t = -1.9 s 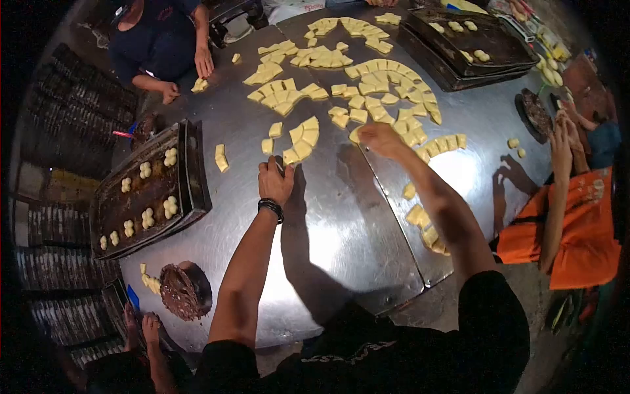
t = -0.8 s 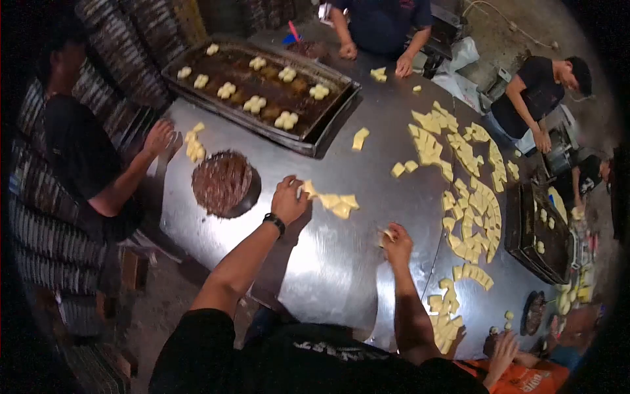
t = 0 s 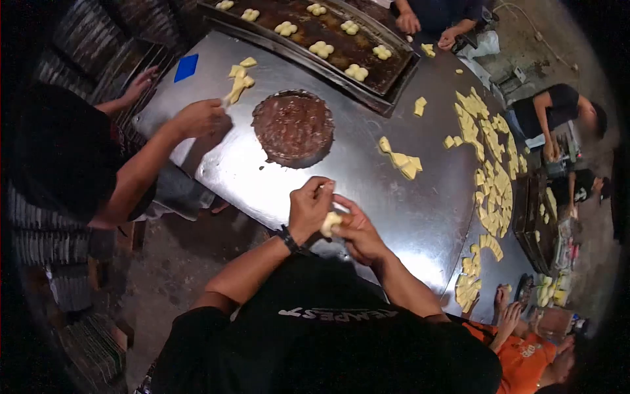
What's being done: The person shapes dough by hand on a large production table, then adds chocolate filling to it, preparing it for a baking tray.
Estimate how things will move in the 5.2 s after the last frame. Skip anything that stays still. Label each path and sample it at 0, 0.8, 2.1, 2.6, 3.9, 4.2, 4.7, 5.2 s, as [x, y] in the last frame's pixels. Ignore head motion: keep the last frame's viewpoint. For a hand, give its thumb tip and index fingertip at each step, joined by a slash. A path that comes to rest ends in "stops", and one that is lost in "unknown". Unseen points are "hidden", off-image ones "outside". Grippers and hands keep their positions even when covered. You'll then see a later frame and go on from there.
small yellow dough piece: [332, 223] [303, 151] [363, 216] hidden [372, 199] stops
small yellow dough piece: hidden hidden hidden hidden [375, 146] [353, 216] [287, 178] [292, 164]
left hand: [331, 184]/[330, 184] [226, 197]/[231, 197] [352, 236]/[372, 214] [316, 215]/[318, 205] [319, 210]/[316, 206] [344, 192]/[339, 188] [257, 183]/[269, 175] [226, 188]/[235, 186]
right hand: [333, 229]/[334, 197] [300, 152]/[292, 145] [372, 225]/[372, 218] [374, 226]/[372, 221] [375, 152]/[378, 142] [350, 222]/[350, 204] [290, 185]/[279, 165] [300, 162]/[293, 153]

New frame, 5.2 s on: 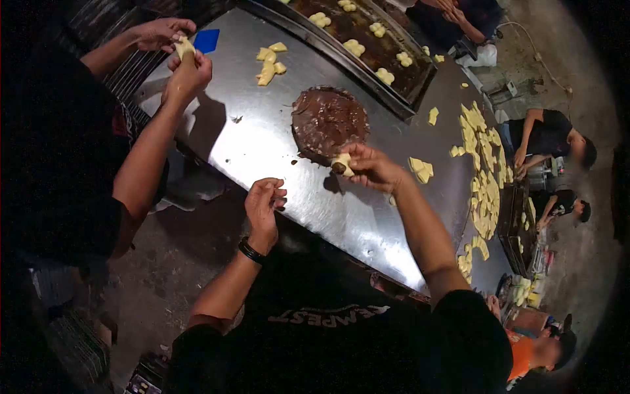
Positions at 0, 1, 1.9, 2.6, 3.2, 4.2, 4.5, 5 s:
small yellow dough piece: [342, 164] [403, 232] hidden [404, 203] hidden hidden [404, 202] [404, 202]
small yellow dough piece: hidden hidden hidden hidden [411, 212] [323, 144] [356, 163] [398, 229]
left hand: [268, 183]/[277, 181] [409, 233]/[409, 229] [372, 208]/[371, 203] [396, 182]/[392, 188] [415, 200]/[412, 190] [258, 190]/[260, 187] [280, 166]/[291, 163] [397, 223]/[399, 223]
right hand: [352, 163]/[342, 153] [410, 233]/[411, 222] [419, 246]/[420, 242] [412, 191]/[410, 190] [409, 221]/[414, 214] [322, 141]/[318, 132] [369, 165]/[360, 148] [408, 236]/[403, 218]

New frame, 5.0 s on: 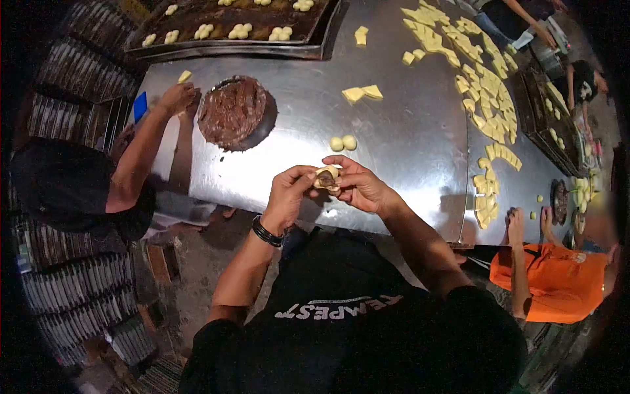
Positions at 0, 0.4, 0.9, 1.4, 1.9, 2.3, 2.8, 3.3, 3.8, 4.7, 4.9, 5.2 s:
small yellow dough piece: [327, 178] [291, 184] [318, 174] [329, 149] [337, 129] [343, 115] [336, 130] stops
small yellow dough piece: hidden hidden hidden hidden hidden hidden [351, 100] [293, 185] [215, 131] [214, 123] [230, 145] [247, 165]
left hand: [312, 172]/[321, 171] [272, 186]/[285, 179] [300, 184]/[311, 174] [295, 185]/[297, 177] [293, 183]/[295, 178] [300, 194]/[300, 185] [294, 191]/[297, 184] [273, 157]/[272, 148] [193, 173]/[198, 168] [193, 109]/[215, 115] [216, 137]/[223, 136] [227, 156]/[230, 154]
right hand: [338, 181]/[326, 163] [299, 181]/[289, 171] [328, 180]/[324, 169] [362, 187]/[361, 185] [372, 181]/[374, 174] [329, 125]/[336, 118] [353, 99]/[343, 91] [291, 185]/[287, 156] [219, 132]/[206, 127] [220, 124]/[218, 104] [233, 149]/[235, 129] [259, 170]/[257, 158]

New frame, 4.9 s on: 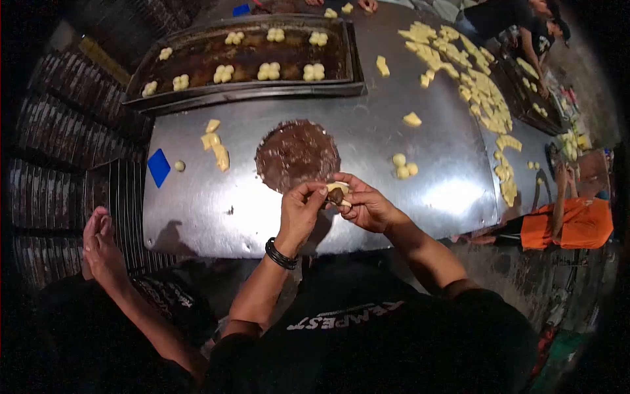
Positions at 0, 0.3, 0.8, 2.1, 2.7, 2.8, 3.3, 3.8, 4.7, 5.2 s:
small yellow dough piece: [337, 194] [354, 210] [369, 241] [424, 206] hidden hidden hidden [407, 157] stops
baking tray with dough ball clusters: [236, 57] [236, 57] [236, 57] [236, 57] [236, 57] [236, 57] [236, 57] [236, 57] [217, 55] [244, 66]
left hand: [324, 189]/[327, 187] [337, 206]/[338, 203] [364, 254]/[369, 238] [331, 232]/[336, 233] [337, 233]/[334, 239] [337, 236]/[335, 241] [334, 231]/[334, 237] [337, 222]/[335, 226] [211, 138]/[223, 136] [190, 110]/[194, 103]
right hand: [346, 198]/[335, 177] [367, 212]/[358, 201] [374, 231]/[366, 226] [435, 225]/[430, 220] [421, 187]/[422, 183] [417, 189]/[418, 186] [425, 204]/[428, 200] [402, 141]/[398, 138] [341, 62]/[342, 49] [368, 114]/[386, 72]

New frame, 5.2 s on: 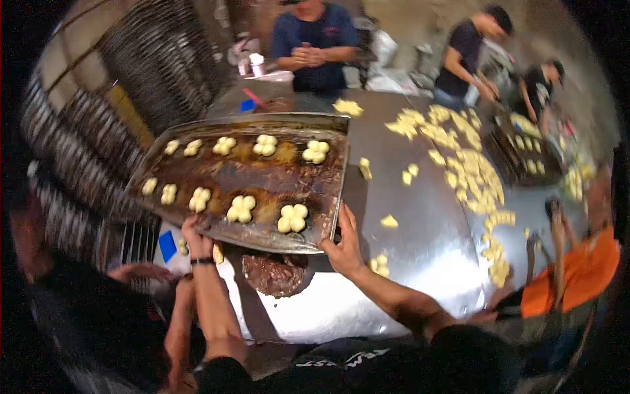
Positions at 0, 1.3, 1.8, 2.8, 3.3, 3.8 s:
baking tray with dough ball clusters: [241, 177] [276, 181] [294, 188] [321, 248] [309, 244] [313, 239]
left hand: [194, 216]/[198, 210] [178, 248]/[203, 239] [155, 198]/[159, 202] [177, 165]/[177, 168] [168, 153]/[178, 151] [164, 146]/[163, 149]
right hand: [322, 240]/[341, 199] [326, 346]/[327, 339] [237, 368]/[252, 367] [266, 60]/[290, 54] [265, 61]/[292, 53] [260, 68]/[285, 63]

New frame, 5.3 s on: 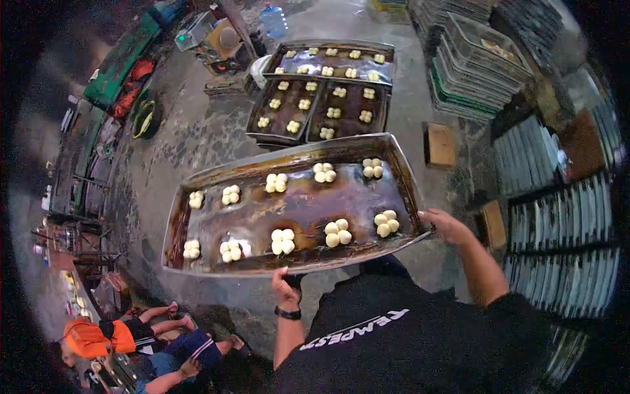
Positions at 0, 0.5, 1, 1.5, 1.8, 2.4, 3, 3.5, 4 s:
baking tray with dough ball clusters: [285, 209] [280, 221] [275, 211] [294, 203] [280, 207] [290, 214] [304, 389] hidden hidden
left hand: [284, 267]/[286, 266] [270, 272]/[269, 276] [272, 266]/[271, 267] [290, 264]/[292, 266] [281, 262]/[285, 269] [278, 255]/[280, 255] [268, 382]/[269, 375] outside outside
right hand: [421, 212]/[415, 217] [420, 267]/[426, 266] [410, 271]/[423, 268] [421, 266]/[430, 264] [397, 307]/[413, 304] [334, 366]/[344, 361] outside outside outside

